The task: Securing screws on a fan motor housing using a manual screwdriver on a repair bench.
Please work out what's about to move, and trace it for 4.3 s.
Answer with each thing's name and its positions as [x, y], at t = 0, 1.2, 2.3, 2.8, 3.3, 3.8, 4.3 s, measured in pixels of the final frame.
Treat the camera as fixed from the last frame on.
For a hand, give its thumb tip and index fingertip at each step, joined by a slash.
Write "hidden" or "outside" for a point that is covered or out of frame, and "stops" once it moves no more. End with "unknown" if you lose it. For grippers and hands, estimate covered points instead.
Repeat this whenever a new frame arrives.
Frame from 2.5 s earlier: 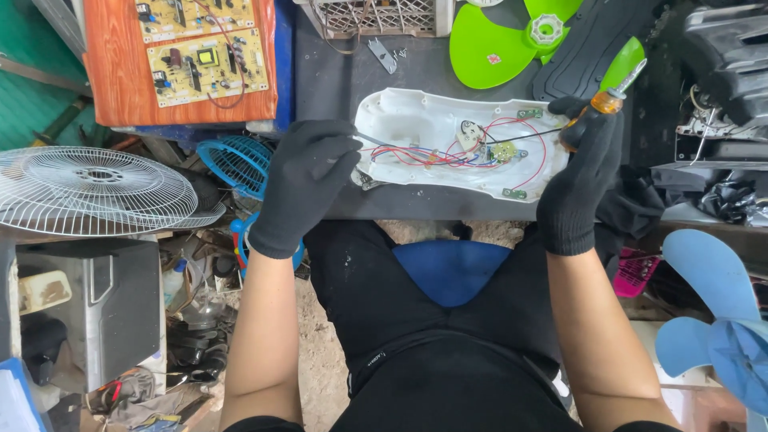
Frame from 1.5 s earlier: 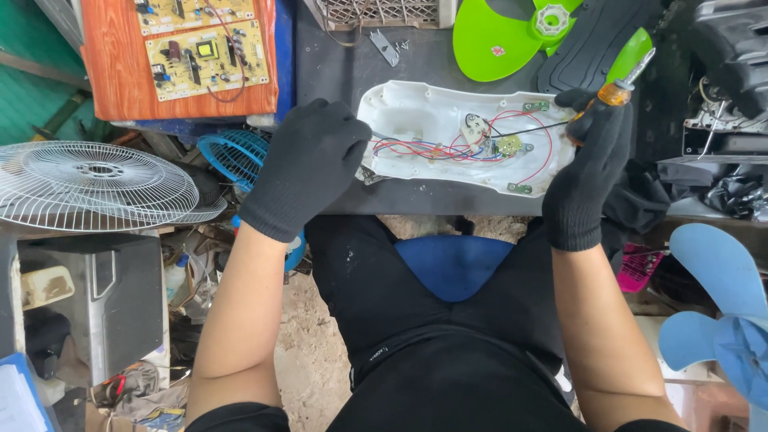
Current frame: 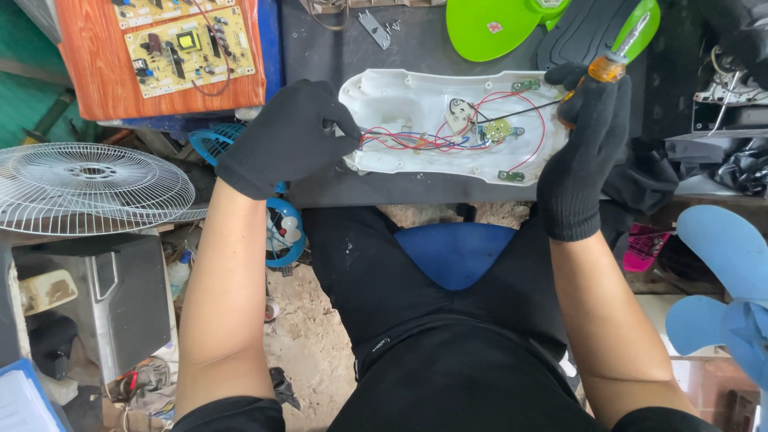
white plastic fan housing with wiring: [450, 125] [454, 122] [453, 136] [421, 147] [426, 153] [438, 127] [436, 144]
stubby orange-handled screwdriver: [607, 68] [602, 63] [635, 63] [549, 118] [530, 129] [530, 129] hidden
left hand: [355, 134]/[353, 144] [372, 138]/[327, 101] [343, 140]/[372, 121] [318, 156]/[347, 149] [354, 167]/[363, 154] [388, 162]/[395, 166] [410, 169]/[391, 162]
right hand: [610, 89]/[573, 114] [602, 70]/[573, 90] [599, 65]/[606, 76] [543, 119]/[554, 125] [546, 110]/[567, 93] [406, 186]/[392, 176] [417, 205]/[415, 199]

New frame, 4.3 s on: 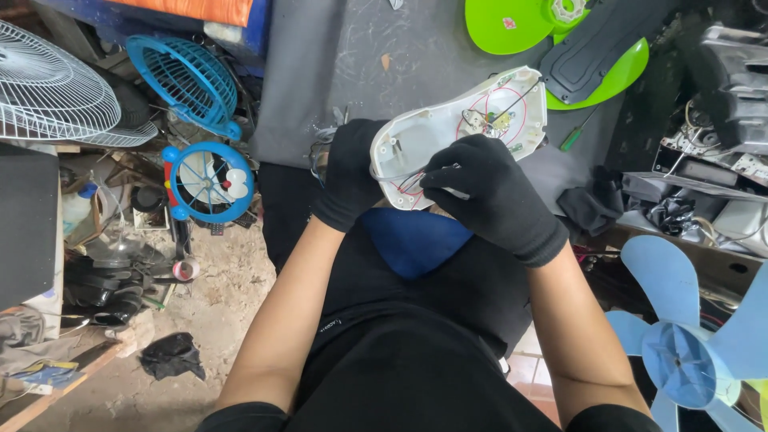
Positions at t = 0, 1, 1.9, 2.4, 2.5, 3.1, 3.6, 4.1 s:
left hand: [416, 149]/[399, 136] [406, 141]/[394, 134] [402, 145]/[402, 128] [407, 146]/[406, 132] [411, 149]/[406, 129] [407, 146]/[406, 132] [394, 147]/[393, 130] [403, 157]/[397, 132]
right hand: [423, 189]/[424, 182] [415, 195]/[426, 198] [429, 178]/[434, 192] [434, 178]/[441, 196] [435, 178]/[441, 193] [421, 184]/[432, 192] [488, 141]/[475, 135] [436, 165]/[439, 163]

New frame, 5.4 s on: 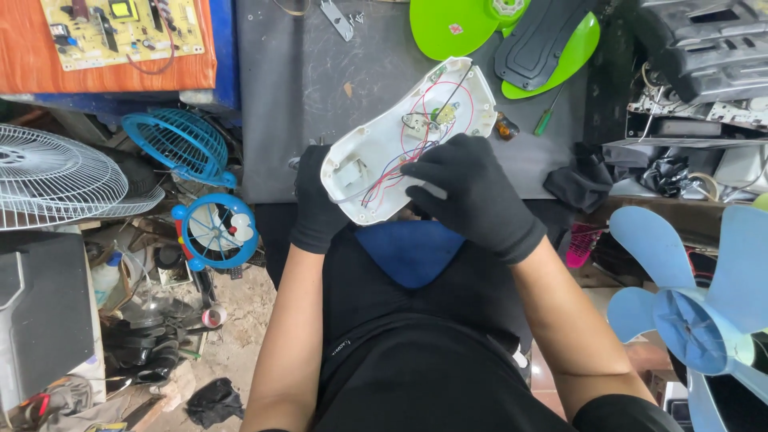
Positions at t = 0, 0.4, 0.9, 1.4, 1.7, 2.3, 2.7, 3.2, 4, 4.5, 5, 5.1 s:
white plastic fan housing with wiring: [409, 140] [401, 143] [409, 146] [381, 134] [374, 135] [334, 148] [333, 156] [373, 168] [352, 184] [356, 182] [356, 179] [360, 177]
stubby orange-handled screwdriver: [504, 125] [504, 125] [504, 125] [504, 125] [504, 125] [497, 118] [500, 131] [538, 126] [497, 172] [467, 196] [465, 188] [466, 187]
left hand: [360, 153]/[341, 155] [351, 165]/[345, 149] [320, 143]/[334, 129] [346, 158]/[323, 124] [350, 156]/[326, 123] [305, 178]/[281, 152] [280, 207]/[255, 183] [318, 204]/[295, 182] [358, 216]/[337, 193] [367, 219]/[344, 197] [368, 214]/[343, 194] [369, 211]/[343, 191]
right hand: [407, 186]/[403, 174] [462, 127]/[463, 115] [501, 101]/[498, 87] [473, 105]/[480, 77] [461, 152]/[470, 128] [492, 131]/[503, 107] [497, 128]/[504, 113] [574, 105]/[562, 113] [519, 149]/[515, 151] [466, 180]/[470, 175] [471, 173]/[473, 169] [472, 173]/[472, 167]

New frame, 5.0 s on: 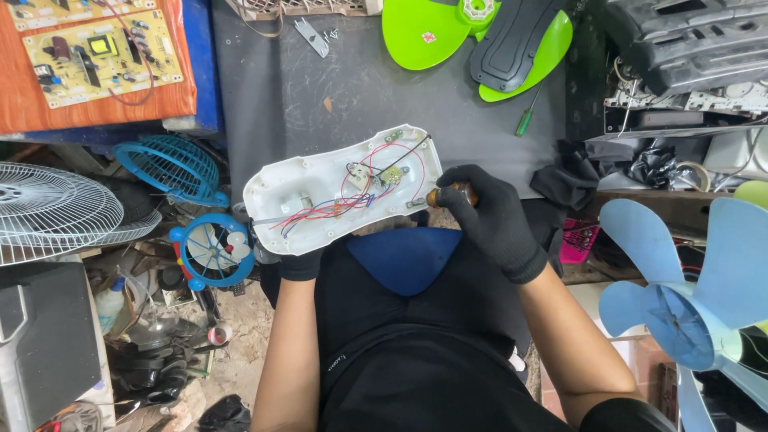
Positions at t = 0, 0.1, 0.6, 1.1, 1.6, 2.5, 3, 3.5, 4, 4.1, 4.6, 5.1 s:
white plastic fan housing with wiring: [342, 191] [344, 189] [369, 177] [393, 165] [370, 180] [362, 170] [363, 162] [363, 161] stops
stubby orange-handled screwdriver: [439, 197] [440, 195] [456, 186] [470, 151] [446, 169] [419, 154] [415, 131] [417, 130] [412, 131] [413, 131] [416, 129] [407, 132]
left hand: [357, 225]/[330, 207] [356, 222]/[329, 204] [367, 192]/[331, 172] [375, 190]/[355, 178] [342, 196]/[326, 211] [352, 195]/[328, 191] [349, 188]/[329, 184] [344, 187]/[330, 190] [348, 187]/[329, 183] [350, 187]/[328, 182] [349, 185]/[327, 176] [348, 181]/[330, 178]
right hand: [441, 183]/[444, 177] [442, 182]/[443, 176] [441, 177]/[450, 168] [449, 142]/[459, 136] [435, 158]/[436, 150] [422, 148]/[423, 143] [405, 123]/[408, 116] [420, 113]/[416, 116] [417, 113]/[414, 115] [415, 114]/[413, 116] [415, 118]/[412, 116] [412, 113]/[412, 122]

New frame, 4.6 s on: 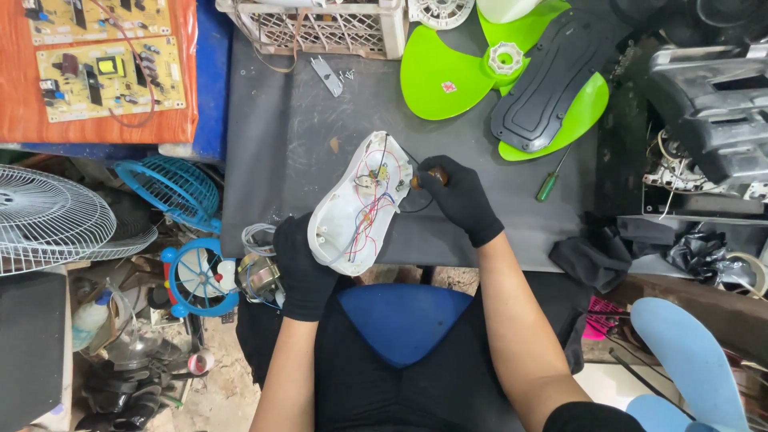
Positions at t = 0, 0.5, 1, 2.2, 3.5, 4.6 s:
left hand: [342, 232]/[318, 220] [339, 228]/[320, 222] [335, 225]/[321, 232] [339, 216]/[323, 242] [347, 230]/[332, 226] [342, 229]/[335, 227]
right hand: [425, 165]/[422, 162] [423, 159]/[422, 168] [427, 158]/[422, 162] [425, 157]/[423, 165] [424, 173]/[424, 177] [420, 183]/[418, 183]

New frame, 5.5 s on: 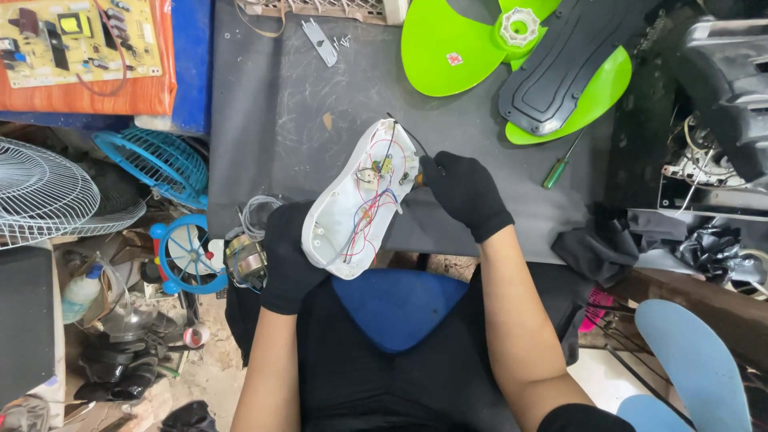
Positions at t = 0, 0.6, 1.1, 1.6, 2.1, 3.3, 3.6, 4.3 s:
white plastic fan housing with wiring: [361, 200] [358, 201] [357, 202] [359, 201] [346, 211] [348, 230] [358, 226] [366, 221]
stubby orange-handled screwdriver: [419, 179] [424, 175] [423, 179] [419, 180] [419, 183] [451, 212] [443, 214] [441, 211]
left hand: [319, 204]/[328, 219] [324, 202]/[329, 221] [320, 205]/[328, 226] [320, 205]/[327, 223] [323, 220]/[324, 234] [336, 253]/[318, 243] [341, 249]/[326, 243] [345, 255]/[332, 244]
right hand: [427, 151]/[433, 167] [426, 168]/[425, 160] [419, 178]/[420, 166] [432, 162]/[434, 173] [413, 177]/[421, 181] [432, 222]/[442, 206] [426, 219]/[432, 203] [427, 217]/[431, 203]

